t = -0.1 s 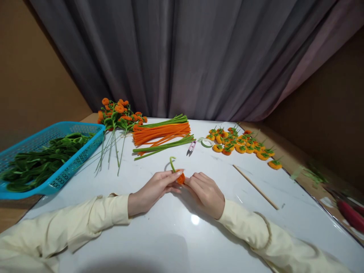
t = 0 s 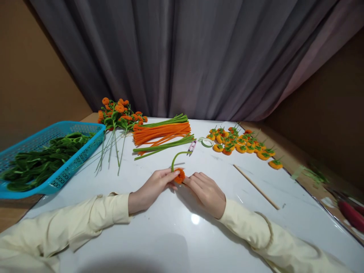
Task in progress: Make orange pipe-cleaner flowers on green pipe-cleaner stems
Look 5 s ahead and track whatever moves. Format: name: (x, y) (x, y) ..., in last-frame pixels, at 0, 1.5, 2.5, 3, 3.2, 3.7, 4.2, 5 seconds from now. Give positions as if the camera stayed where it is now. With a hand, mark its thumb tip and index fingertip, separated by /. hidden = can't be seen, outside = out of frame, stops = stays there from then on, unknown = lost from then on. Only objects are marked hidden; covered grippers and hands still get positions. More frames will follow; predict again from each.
orange pipe-cleaner flower with green stem: (180, 177) (180, 175) (179, 184) (179, 182) (179, 182) (179, 182) (178, 179) (179, 177)
left hand: (182, 173)/(185, 177) (183, 175)/(187, 171) (177, 190)/(178, 194) (179, 186)/(177, 192) (179, 185)/(179, 190) (178, 184)/(178, 190) (177, 183)/(176, 186) (180, 176)/(185, 179)
right hand: (188, 185)/(182, 184) (189, 185)/(185, 185) (188, 189)/(183, 192) (187, 185)/(190, 184) (182, 183)/(192, 181) (182, 191)/(184, 196) (182, 190)/(184, 201) (188, 183)/(189, 181)

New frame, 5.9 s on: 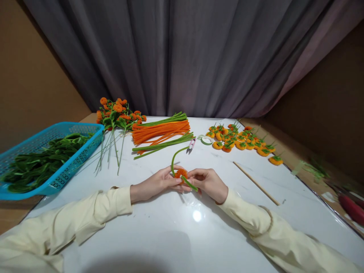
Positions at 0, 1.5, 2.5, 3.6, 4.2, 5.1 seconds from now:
left hand: (185, 179)/(186, 173) (183, 173)/(180, 183) (180, 169)/(177, 181) (180, 176)/(184, 175) stops
right hand: (184, 180)/(186, 180) (187, 179)/(185, 170) (191, 170)/(191, 173) (193, 181)/(189, 178) (192, 180)/(188, 179) (189, 180)/(187, 181)

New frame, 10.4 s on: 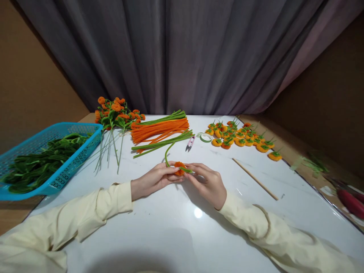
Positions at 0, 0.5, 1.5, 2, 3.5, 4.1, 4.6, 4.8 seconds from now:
orange pipe-cleaner flower with green stem: (180, 168) (180, 173) (181, 175) (181, 175) (175, 160) (180, 184) (180, 182) (178, 180)
left hand: (180, 169)/(184, 167) (181, 172)/(181, 173) (181, 174)/(183, 174) (182, 173)/(182, 175) (173, 159)/(175, 161) (185, 183)/(184, 185) (181, 168)/(193, 183) (182, 169)/(186, 179)
right hand: (188, 174)/(183, 170) (185, 177)/(182, 169) (185, 178)/(187, 175) (193, 181)/(181, 181) (190, 172)/(187, 169) (192, 175)/(184, 170) (202, 174)/(187, 174) (194, 177)/(183, 178)

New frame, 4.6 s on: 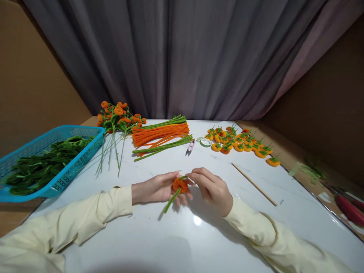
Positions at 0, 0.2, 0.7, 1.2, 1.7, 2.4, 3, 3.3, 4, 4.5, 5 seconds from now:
orange pipe-cleaner flower with green stem: (180, 186) (178, 184) (176, 177) (179, 178) (180, 179) (180, 180) (184, 177) (182, 177) stops
left hand: (181, 172)/(192, 187) (182, 173)/(186, 183) (180, 189)/(189, 169) (178, 186)/(183, 173) (179, 186)/(184, 174) (181, 188)/(187, 175) (172, 179)/(178, 166) (173, 177)/(182, 170) (177, 181)/(182, 171) (172, 179)/(182, 174) (171, 180)/(179, 176)
right hand: (201, 179)/(187, 178) (193, 181)/(183, 181) (200, 182)/(189, 184) (193, 184)/(186, 179) (192, 185)/(185, 181) (188, 184)/(184, 184) (195, 181)/(189, 181) (192, 182)/(186, 182) stops

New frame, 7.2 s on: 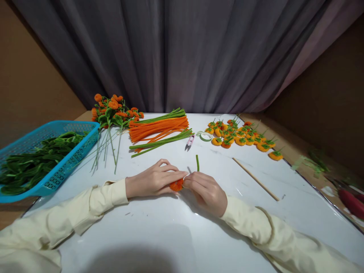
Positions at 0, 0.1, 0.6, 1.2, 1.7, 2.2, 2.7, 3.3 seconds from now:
orange pipe-cleaner flower with green stem: (176, 184) (176, 184) (175, 190) (176, 197) (176, 199) (177, 187) (176, 181) (171, 180)
left hand: (178, 196)/(190, 173) (179, 195)/(190, 175) (178, 201)/(182, 192) (179, 211)/(181, 202) (179, 213)/(183, 206) (183, 180)/(184, 195) (180, 173)/(182, 180) (178, 172)/(177, 176)
right hand: (191, 185)/(182, 188) (190, 185)/(182, 189) (188, 191)/(177, 192) (183, 200)/(178, 202) (181, 202)/(181, 206) (190, 180)/(182, 175) (185, 182)/(184, 178) (187, 187)/(177, 189)

